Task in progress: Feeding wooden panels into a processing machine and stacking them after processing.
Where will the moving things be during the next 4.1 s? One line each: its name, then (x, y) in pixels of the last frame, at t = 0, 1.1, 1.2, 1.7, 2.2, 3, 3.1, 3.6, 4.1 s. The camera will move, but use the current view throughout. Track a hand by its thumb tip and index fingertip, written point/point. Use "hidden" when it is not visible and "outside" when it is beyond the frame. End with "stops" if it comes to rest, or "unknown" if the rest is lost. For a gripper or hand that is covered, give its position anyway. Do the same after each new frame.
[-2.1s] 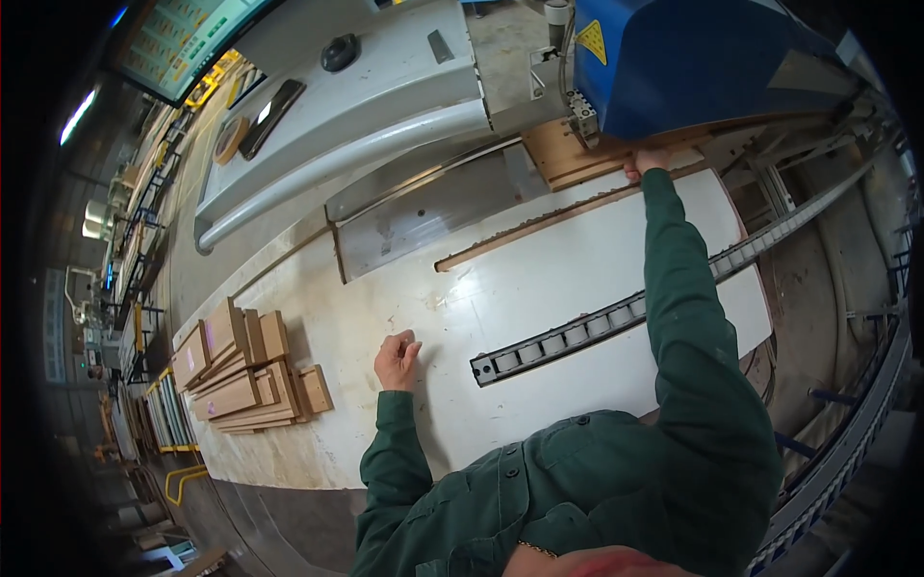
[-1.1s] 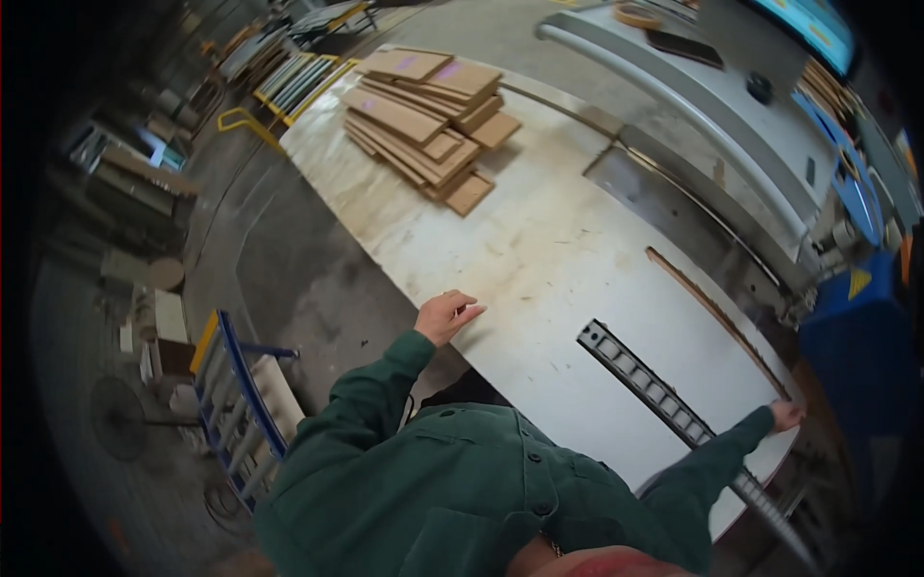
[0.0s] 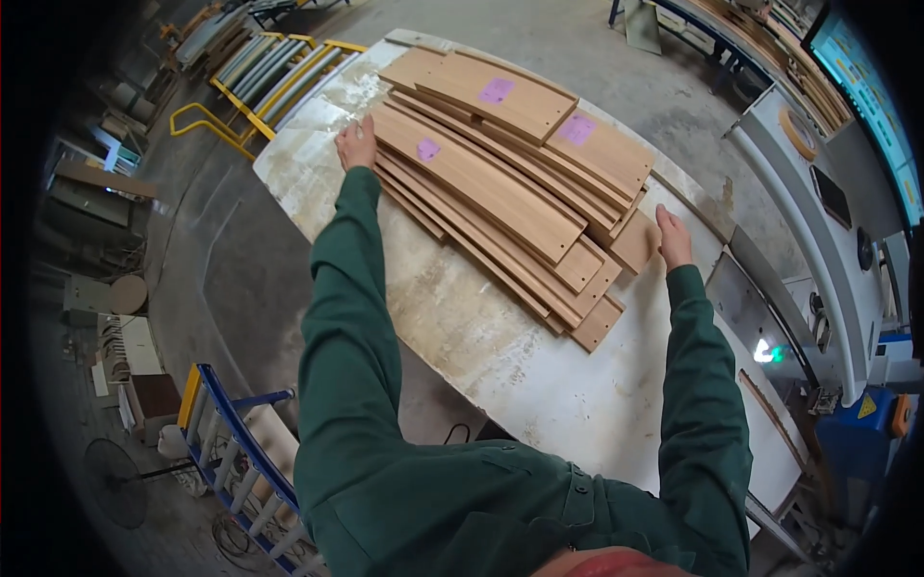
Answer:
long grooved wooden panel with pink label: (474, 176) (523, 252) (521, 258) (563, 301) (719, 463) (742, 444) (741, 444) (747, 450) (751, 451)
stack of wooden panels: (485, 228) (516, 292) (527, 299) stops
left hand: (365, 119)/(350, 122) (403, 167)/(401, 172) (400, 172)/(397, 174) (397, 165)/(400, 157) (726, 451)/(730, 402) (768, 405)/(766, 385) (765, 407)/(760, 387) (767, 411)/(770, 383) (767, 409)/(769, 380)
right hand: (656, 207)/(652, 214) (670, 348)/(674, 342) (660, 343)/(681, 325) (633, 381)/(675, 327) (676, 530)/(719, 522) (695, 535)/(704, 532) (690, 529)/(696, 526) (691, 513)/(697, 519) (693, 512)/(699, 517)

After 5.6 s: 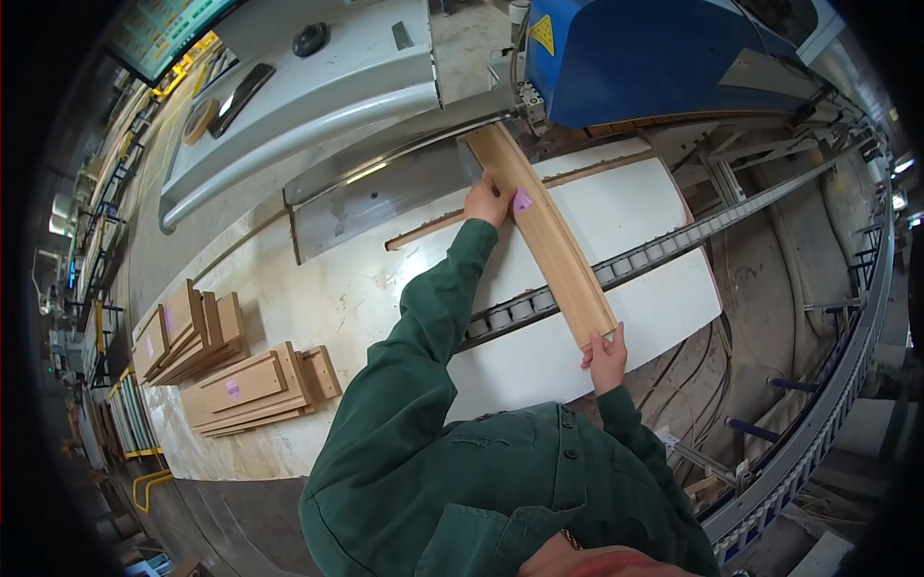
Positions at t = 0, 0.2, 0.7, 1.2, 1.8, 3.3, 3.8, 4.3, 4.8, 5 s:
long grooved wooden panel with pink label: (549, 234) (549, 224) (560, 214) (601, 203) (648, 190) (816, 174) stops
short grooved wooden panel with pink label: (241, 385) (241, 385) (241, 385) (241, 385) (241, 385) (241, 385) (242, 384) (382, 354) (590, 273) (613, 290)
left hand: (514, 191)/(496, 184) (520, 183)/(505, 177) (530, 176)/(515, 171) (551, 168)/(536, 169) (591, 156)/(575, 154) (389, 266)/(369, 262) (293, 389)/(254, 343) (490, 326)/(457, 270) (499, 164)/(510, 175) (472, 180)/(505, 206)
right hand: (593, 333)/(617, 323) (586, 330)/(600, 319) (592, 316)/(616, 310) (613, 306)/(638, 304) (652, 289)/(664, 286) (705, 265)/(702, 259) (610, 241)/(601, 231) (616, 278)/(605, 269) (683, 346)/(665, 303) (686, 361)/(684, 318)

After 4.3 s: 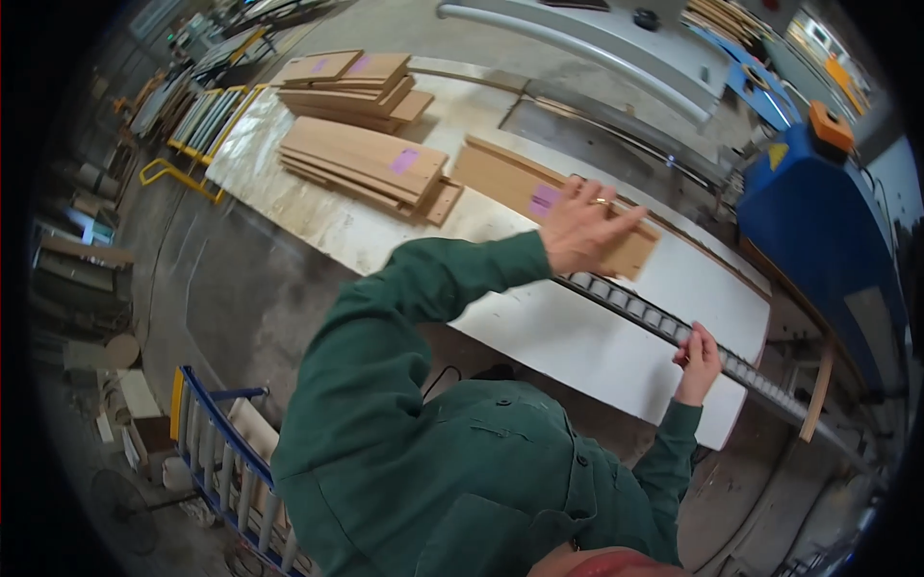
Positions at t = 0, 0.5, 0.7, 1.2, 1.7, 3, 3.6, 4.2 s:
short grooved wooden panel with pink label: (556, 203) (712, 290) (712, 317) (702, 321) (722, 325) (667, 273) (683, 248) (682, 246)
left hand: (616, 271)/(644, 210) (727, 173)/(707, 200) (688, 180)/(676, 223) (673, 199)/(674, 240) (767, 319)/(734, 254) (676, 216)/(663, 191) (666, 242)/(655, 218) (674, 226)/(663, 221)
right hand: (697, 335)/(694, 325) (714, 405)/(720, 371) (706, 420)/(725, 392) (714, 412)/(724, 396) (668, 415)/(693, 391) (670, 361)/(678, 353) (674, 344)/(675, 337) (660, 312)/(668, 314)

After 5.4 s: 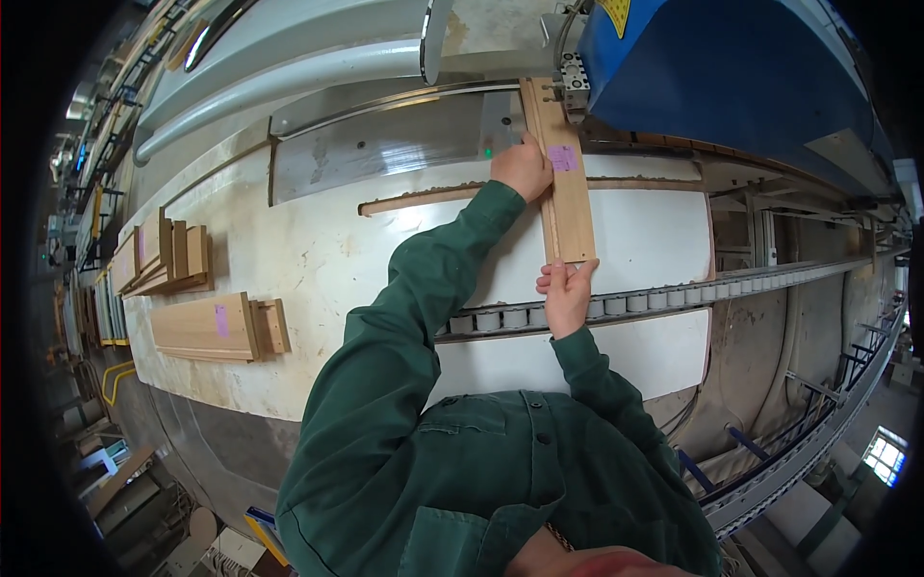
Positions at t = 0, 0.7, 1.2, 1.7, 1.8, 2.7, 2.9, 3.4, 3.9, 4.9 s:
short grooved wooden panel with pink label: (562, 169) (562, 168) (564, 169) (578, 168) (582, 166) (622, 175) (632, 173) (655, 177) (687, 183) (755, 200)
left hand: (544, 156)/(528, 152) (547, 158)/(529, 153) (549, 158)/(532, 152) (566, 159)/(548, 151) (570, 159)/(552, 151) (605, 159)/(586, 141) (614, 158)/(598, 149) (638, 159)/(619, 152) (671, 162)/(658, 158) (743, 178)/(736, 168)
right hand: (560, 261)/(590, 257) (558, 259)/(591, 256) (561, 266)/(594, 258) (574, 258)/(605, 258) (577, 257)/(607, 258) (621, 251)/(644, 257) (630, 250)/(652, 256) (651, 248)/(669, 254) (681, 245)/(693, 250) (748, 246)/(760, 251)

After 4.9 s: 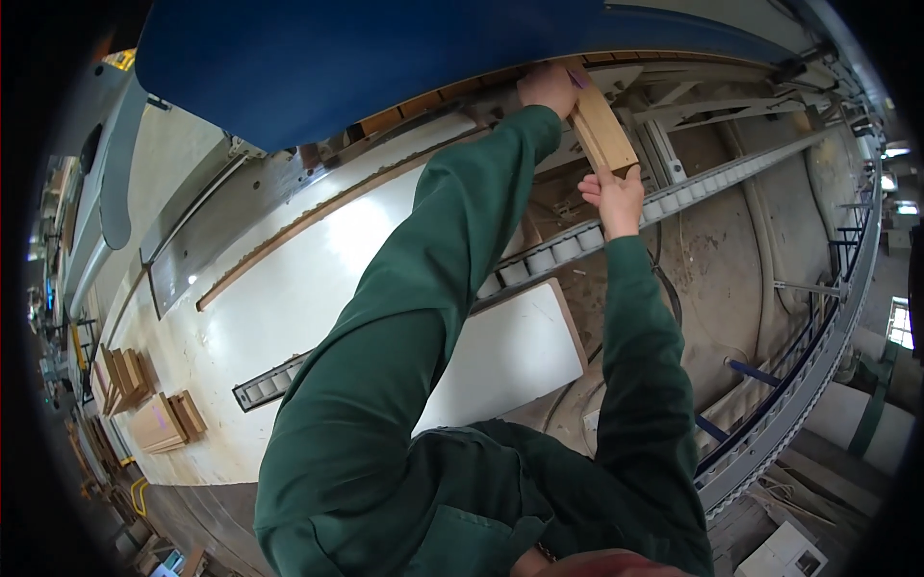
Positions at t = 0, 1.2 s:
left hand: (569, 91)/(558, 84) (183, 450)/(181, 444)
right hand: (600, 171)/(631, 169) (213, 408)/(218, 407)

